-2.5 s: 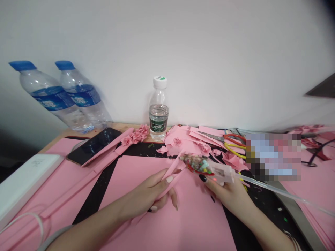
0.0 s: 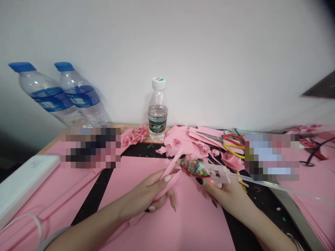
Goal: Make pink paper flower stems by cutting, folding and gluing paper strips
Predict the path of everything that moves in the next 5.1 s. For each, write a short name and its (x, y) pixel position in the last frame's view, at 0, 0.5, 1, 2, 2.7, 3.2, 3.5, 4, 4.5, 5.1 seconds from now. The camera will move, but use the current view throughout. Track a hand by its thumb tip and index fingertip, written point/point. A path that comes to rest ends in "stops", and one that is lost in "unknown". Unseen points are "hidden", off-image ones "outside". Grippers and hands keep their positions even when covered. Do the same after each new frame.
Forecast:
hot glue gun: (206, 171) (239, 159) (237, 152) (228, 158) (217, 168) (214, 166) stops
folded pink paper strip: (168, 171) (167, 169) (167, 168) (163, 172) (159, 162) stops
folded pink paper strip: (163, 191) (162, 190) (159, 190) (161, 182) (161, 178) stops
left hand: (172, 174)/(180, 170) (171, 174)/(179, 171) (171, 172)/(176, 175) (170, 170)/(168, 178) (172, 172)/(163, 193) (172, 172)/(163, 192) (171, 172)/(163, 192) (171, 173)/(161, 195) stops
right hand: (200, 178)/(202, 186) (219, 163)/(222, 179) (221, 157)/(223, 172) (215, 165)/(219, 173) (211, 173)/(212, 178) (210, 173)/(211, 177) (209, 173)/(209, 175) (210, 172)/(210, 175) (209, 173)/(211, 177) (208, 174)/(208, 175)

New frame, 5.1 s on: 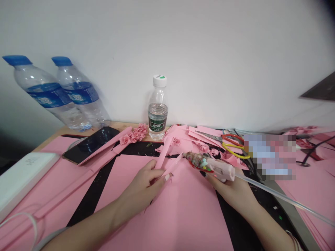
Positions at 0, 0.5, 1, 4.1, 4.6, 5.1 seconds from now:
hot glue gun: (211, 166) (211, 166) (211, 167) (204, 175) stops
left hand: (170, 172)/(159, 192) (170, 173)/(160, 191) (169, 174)/(166, 191) stops
right hand: (207, 173)/(207, 175) (208, 173)/(207, 174) (209, 173)/(209, 178) (203, 179)/(208, 187) unknown

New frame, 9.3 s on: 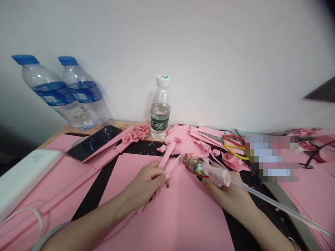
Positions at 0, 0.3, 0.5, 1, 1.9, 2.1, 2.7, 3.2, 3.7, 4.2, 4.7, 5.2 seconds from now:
hot glue gun: (208, 171) (207, 172) (206, 173) (207, 173) (210, 170) (211, 168) (204, 160) stops
folded pink paper strip: (163, 162) (163, 163) (163, 163) (163, 162) (164, 163) (164, 162) (167, 163) (164, 174) (160, 189) (169, 183) (174, 184) (176, 184)
folded pink paper strip: (163, 178) (163, 178) (163, 177) (163, 177) (163, 177) (163, 177) (161, 182) (166, 203) (203, 194) (194, 205) (191, 208) (187, 207)
left hand: (170, 172)/(167, 188) (169, 173)/(166, 189) (169, 172)/(166, 189) (169, 172)/(167, 188) (169, 172)/(168, 188) (169, 172)/(167, 188) (171, 173)/(168, 189) (176, 202)/(173, 216) (174, 183)/(171, 200) (175, 180)/(177, 190) (178, 184)/(177, 202) (179, 185)/(177, 205)

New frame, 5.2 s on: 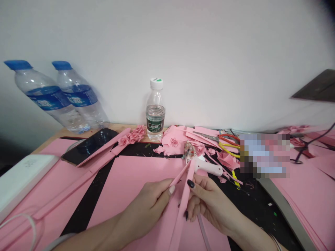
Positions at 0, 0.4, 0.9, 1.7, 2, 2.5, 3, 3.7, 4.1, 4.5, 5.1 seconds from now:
folded pink paper strip: (172, 184) (172, 188) (168, 195) (155, 199) (156, 202) (156, 202) (156, 202) (162, 204) (168, 203) stops
folded pink paper strip: (182, 206) (177, 205) (173, 204) (157, 202) (158, 205) (157, 205) (157, 205) (163, 207) (169, 207) stops
left hand: (175, 185)/(173, 204) (179, 188)/(186, 200) (181, 201)/(174, 209) (172, 189)/(187, 198) (172, 198)/(189, 208) (172, 198)/(188, 208) (172, 198)/(188, 207) (176, 202)/(186, 204) (179, 212)/(170, 219) (179, 210)/(172, 217) (177, 214)/(174, 219)
right hand: (188, 180)/(189, 191) (187, 183)/(185, 193) (185, 183)/(183, 194) (202, 164)/(197, 179) (197, 167)/(203, 188) (195, 170)/(202, 190) (194, 170)/(203, 190) (198, 168)/(199, 185) (194, 176)/(202, 189) (197, 175)/(201, 188) (192, 182)/(199, 190)

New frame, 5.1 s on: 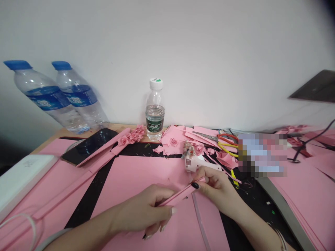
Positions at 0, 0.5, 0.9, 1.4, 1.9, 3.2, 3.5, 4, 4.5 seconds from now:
left hand: (177, 213)/(174, 218) (177, 217)/(174, 222) (175, 220)/(175, 221) (173, 220)/(173, 223) (174, 215)/(165, 220) (175, 210)/(176, 215) (175, 211)/(175, 215) (175, 213)/(173, 218) (175, 217)/(170, 229)
right hand: (191, 181)/(199, 188) (187, 193)/(196, 192) (187, 194)/(196, 195) (185, 203)/(195, 199) (196, 179)/(199, 183) (197, 174)/(200, 183) (196, 173)/(205, 186) (188, 188)/(191, 192) (184, 199)/(190, 194)

